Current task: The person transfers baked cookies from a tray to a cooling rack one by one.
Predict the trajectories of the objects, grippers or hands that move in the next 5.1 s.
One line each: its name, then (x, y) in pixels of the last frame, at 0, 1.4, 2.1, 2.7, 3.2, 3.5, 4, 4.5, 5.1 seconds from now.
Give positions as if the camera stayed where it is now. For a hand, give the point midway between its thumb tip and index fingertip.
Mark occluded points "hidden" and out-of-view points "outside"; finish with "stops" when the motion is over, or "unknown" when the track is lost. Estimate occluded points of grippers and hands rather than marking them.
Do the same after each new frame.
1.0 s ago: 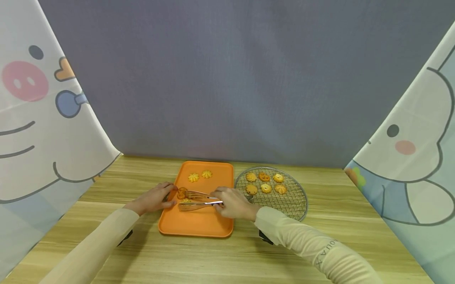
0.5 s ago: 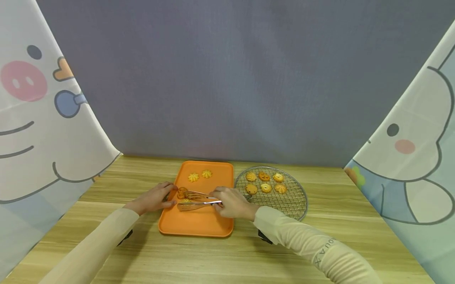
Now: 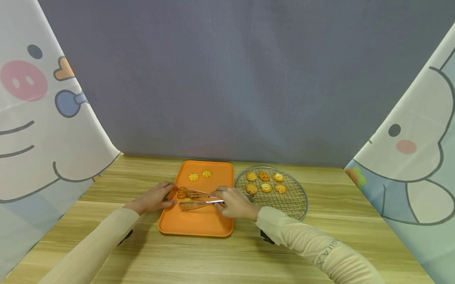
metal tongs with brown slotted tips: (213, 201) (248, 196) (268, 195) (282, 200) (285, 203) (286, 204) (286, 203) (278, 198) (255, 197)
yellow flower-shaped cookie: (186, 201) (220, 196) (240, 194) (252, 197) (254, 201) stops
right hand: (210, 203) (245, 198) (267, 198) (282, 202) (286, 206) (287, 207) (286, 206) (277, 201) (253, 200)

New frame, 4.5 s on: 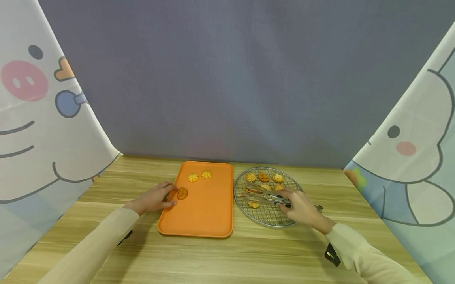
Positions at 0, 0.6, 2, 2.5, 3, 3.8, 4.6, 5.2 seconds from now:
metal tongs with brown slotted tips: (278, 200) (254, 198) (215, 194) (210, 192) stops
right hand: (276, 202) (253, 201) (211, 196) (206, 193) stops

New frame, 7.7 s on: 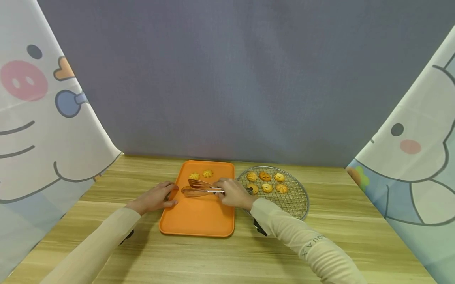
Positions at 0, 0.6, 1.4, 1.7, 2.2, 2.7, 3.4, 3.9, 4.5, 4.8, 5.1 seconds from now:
metal tongs with brown slotted tips: (215, 190) (213, 190) (212, 189) (211, 188) (211, 188) (217, 187) (236, 188) (253, 189) (276, 192) (286, 196) (297, 197)
brown chocolate chip cookie: (187, 190) (186, 191) (186, 190) (186, 189) (187, 189) (191, 188) (209, 188) (224, 189) (244, 189) (255, 191) (263, 193)
right hand: (212, 192) (210, 192) (209, 190) (208, 190) (209, 190) (216, 189) (235, 191) (252, 191) (276, 195) (287, 198) (296, 200)

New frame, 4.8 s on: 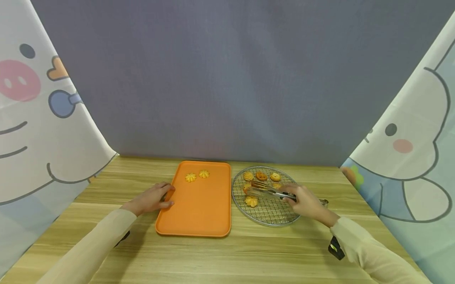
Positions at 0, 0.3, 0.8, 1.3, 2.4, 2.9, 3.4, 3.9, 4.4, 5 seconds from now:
metal tongs with brown slotted tips: (282, 195) (293, 196) (298, 201) (298, 202) (278, 189) (262, 185) (244, 181) (233, 176) (227, 174) (224, 174)
brown chocolate chip cookie: (251, 191) (259, 192) (265, 202) (264, 202) (264, 202) (264, 202) (264, 202) (264, 202) hidden hidden
right hand: (283, 197) (292, 199) (299, 204) (299, 204) (277, 192) (261, 187) (244, 183) (231, 178) (226, 176) (223, 177)

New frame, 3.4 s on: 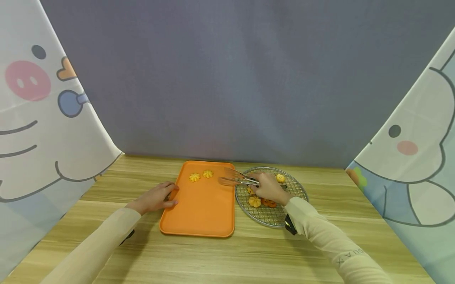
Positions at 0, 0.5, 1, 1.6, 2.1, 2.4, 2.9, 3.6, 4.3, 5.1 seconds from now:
metal tongs with brown slotted tips: (248, 181) (237, 176) (231, 175) (228, 174) stops
right hand: (248, 183) (235, 178) (230, 176) (226, 177) stops

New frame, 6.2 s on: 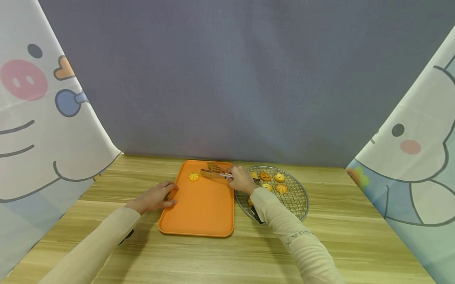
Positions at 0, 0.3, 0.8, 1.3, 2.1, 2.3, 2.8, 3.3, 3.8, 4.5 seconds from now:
metal tongs with brown slotted tips: (226, 174) (226, 175) (227, 173) (228, 175) (231, 173) (233, 174) (243, 179) (257, 182) (275, 187) (299, 195)
yellow swirl cookie: (207, 174) (207, 174) (207, 172) (208, 173) (210, 173) (212, 173) (220, 177) (232, 181) (247, 184) (270, 191)
right hand: (226, 179) (226, 178) (227, 178) (228, 179) (231, 178) (232, 179) (242, 181) (257, 184) (274, 188) (300, 197)

